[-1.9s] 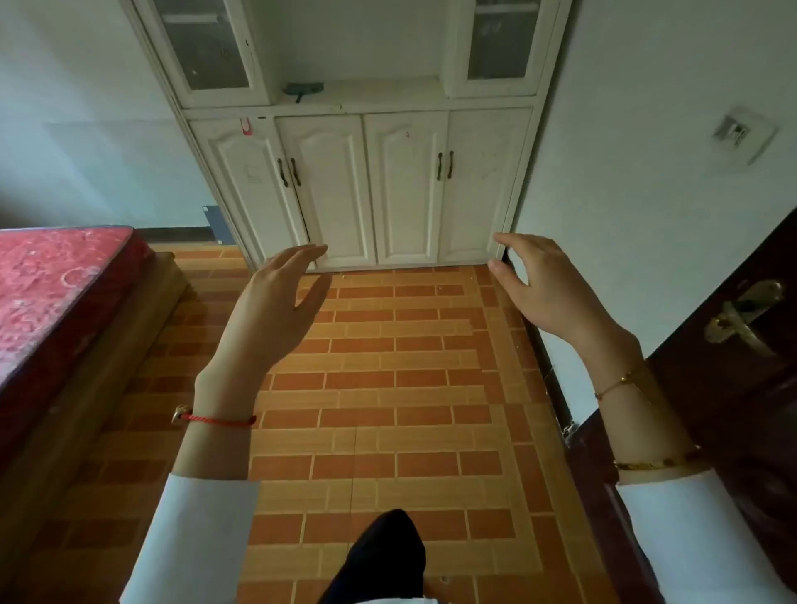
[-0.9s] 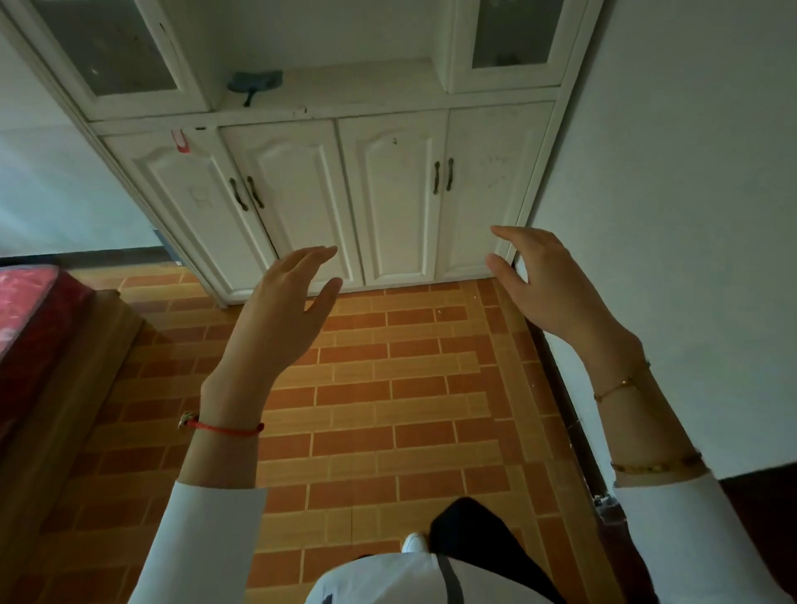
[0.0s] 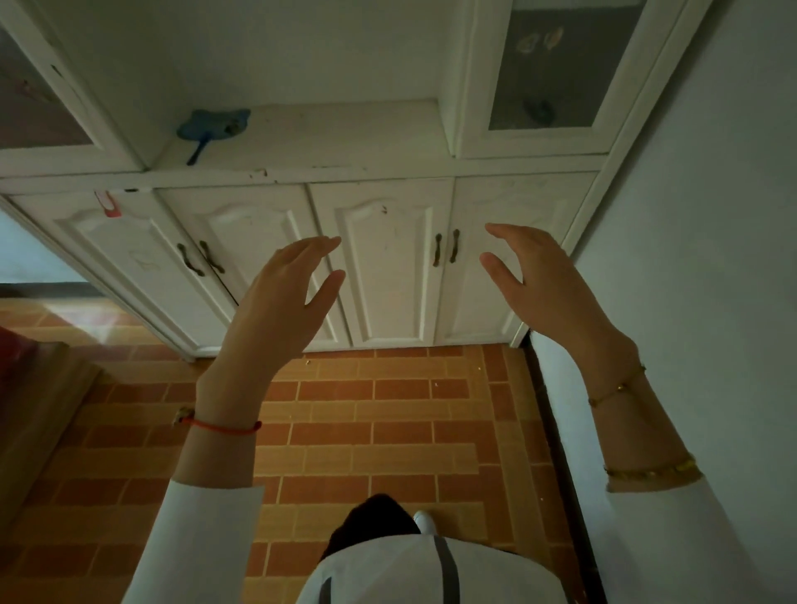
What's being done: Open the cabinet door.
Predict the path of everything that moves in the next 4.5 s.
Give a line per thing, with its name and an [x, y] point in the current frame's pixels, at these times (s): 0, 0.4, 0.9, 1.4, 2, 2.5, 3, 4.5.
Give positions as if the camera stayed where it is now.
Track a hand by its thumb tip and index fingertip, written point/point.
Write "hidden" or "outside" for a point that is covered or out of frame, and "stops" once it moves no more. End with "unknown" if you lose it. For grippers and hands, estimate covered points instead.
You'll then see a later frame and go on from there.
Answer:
white cabinet door with glass panel: [560, 65] [560, 65] [560, 65] [560, 65] [560, 65] [560, 65] outside outside
left hand: [339, 274]/[334, 238] [355, 196]/[351, 174] [369, 102]/[371, 86] [392, 85]/[396, 70] outside outside outside outside
right hand: [486, 254]/[490, 222] [459, 185]/[463, 163] [447, 103]/[455, 88] [457, 91]/[467, 77] outside outside outside outside

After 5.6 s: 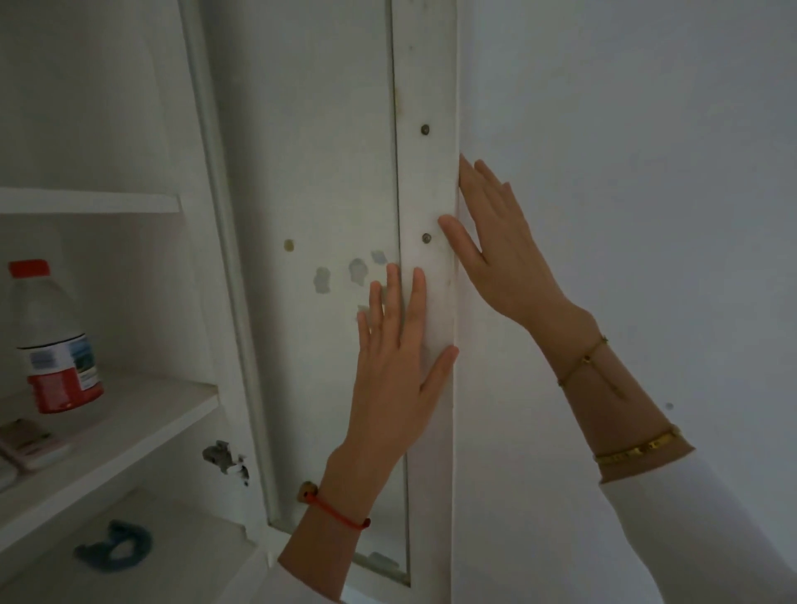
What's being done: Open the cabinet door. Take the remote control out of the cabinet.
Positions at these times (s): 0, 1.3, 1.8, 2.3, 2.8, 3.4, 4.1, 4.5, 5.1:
white cabinet door with glass panel: [342, 255] [272, 323] stops
white remote with display screen: [5, 471] [5, 471] [5, 471] [5, 471] outside outside outside outside outside
white TV remote with many buttons: [30, 445] [30, 445] [30, 445] [30, 445] [12, 435] [28, 428] [93, 543] outside outside
left hand: [453, 340]/[411, 273] [315, 343]/[278, 296] [27, 438]/outside outside outside outside outside outside outside
right hand: [447, 215]/[463, 158] [329, 285]/[318, 250] [107, 377]/[97, 356] [9, 423]/[40, 420] [2, 441]/[35, 442] [23, 426]/[37, 441] [100, 563]/[113, 550] outside outside

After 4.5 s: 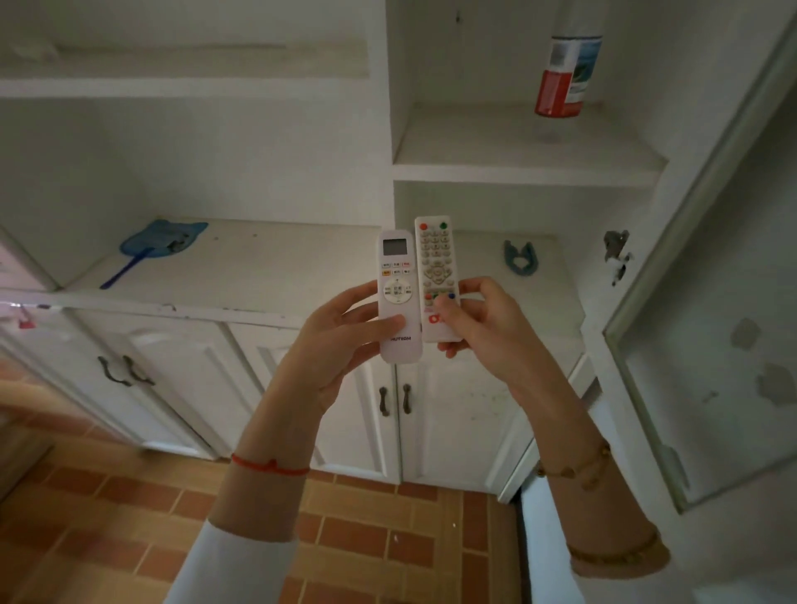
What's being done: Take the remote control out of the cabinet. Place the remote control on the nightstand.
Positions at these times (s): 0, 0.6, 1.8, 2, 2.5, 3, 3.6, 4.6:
white remote with display screen: [398, 295] [333, 371] [47, 565] outside outside hidden hidden hidden
white TV remote with many buttons: [438, 278] [382, 365] [143, 484] [3, 549] outside outside hidden hidden
left hand: [401, 329]/[390, 288] [332, 410]/[328, 364] outside/[38, 557] outside outside unknown
right hand: [436, 296]/[446, 293] [380, 387]/[391, 380] [146, 511]/[163, 492] [8, 579]/[35, 550] outside outside unknown

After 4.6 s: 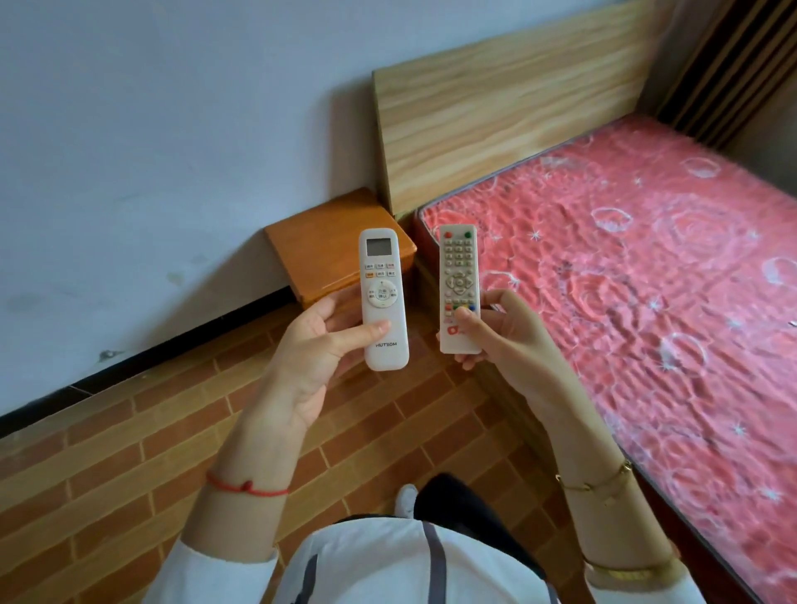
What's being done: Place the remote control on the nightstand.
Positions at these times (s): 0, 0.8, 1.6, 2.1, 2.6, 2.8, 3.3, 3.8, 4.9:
white remote with display screen: [384, 299] [338, 136] [294, 161] [302, 226] [310, 251] stops
white TV remote with many buttons: [458, 289] [375, 118] [308, 155] [317, 218] [322, 248] stops
left hand: [387, 328]/[375, 286] [349, 133]/[329, 124] [300, 153]/[285, 156] [307, 221]/[296, 222] [314, 248]/[303, 248] [315, 250]/[303, 249] [315, 253]/[305, 254] [303, 238]/[295, 239] [272, 139]/[262, 131]
right hand: [456, 312]/[464, 310] [379, 115]/[382, 122] [308, 147]/[313, 150] [319, 215]/[322, 214] [323, 244]/[327, 243] [324, 248]/[327, 248] [326, 249]/[326, 244] [329, 232]/[329, 226] [340, 109]/[335, 100]

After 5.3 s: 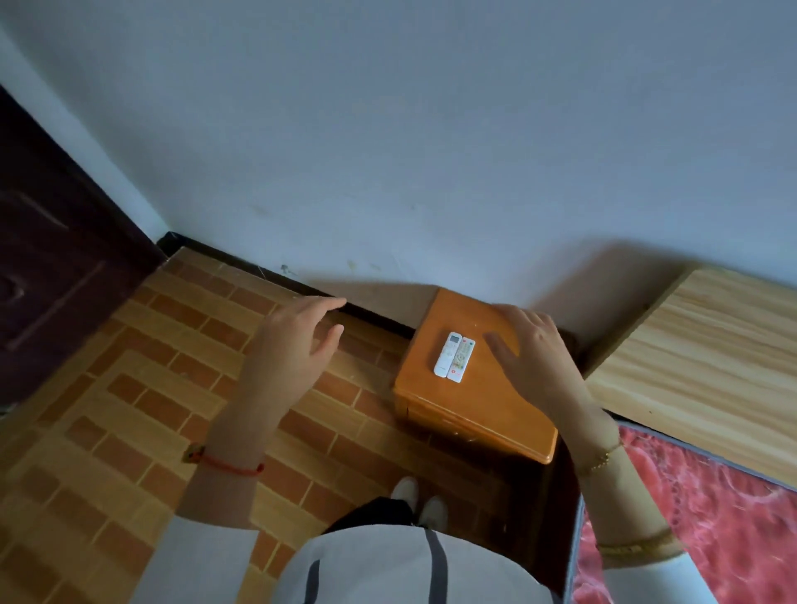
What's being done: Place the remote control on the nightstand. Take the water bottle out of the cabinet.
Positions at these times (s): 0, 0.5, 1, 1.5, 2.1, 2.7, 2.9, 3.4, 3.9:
left hand: [340, 328]/[344, 297] [118, 445]/[107, 411] outside outside outside outside unknown
right hand: [486, 331]/[496, 302] [286, 339]/[279, 312] outside outside outside outside outside unknown

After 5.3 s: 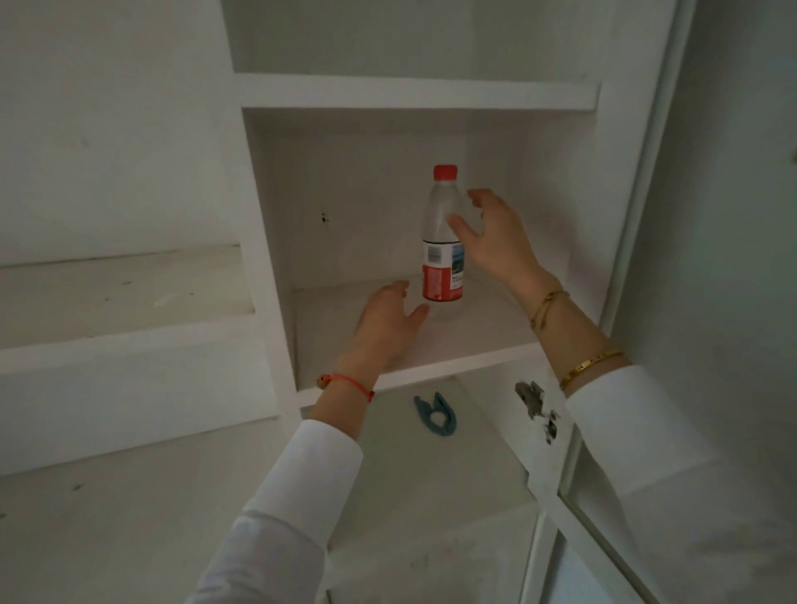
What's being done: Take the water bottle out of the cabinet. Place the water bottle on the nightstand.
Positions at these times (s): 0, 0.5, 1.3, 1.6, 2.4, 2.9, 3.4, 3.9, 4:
plastic water bottle with red cap: [443, 243] [444, 246] [434, 255] [421, 280] [351, 470] [329, 564] outside outside outside
left hand: [427, 306]/[405, 281] [438, 308]/[419, 290] [419, 331]/[421, 331] [402, 368]/[404, 363] outside/[327, 597] outside outside outside outside
right hand: [450, 217]/[468, 198] [432, 223]/[455, 208] [432, 224]/[453, 200] [419, 261]/[443, 224] [324, 532]/[348, 450] outside/[316, 555] outside outside outside

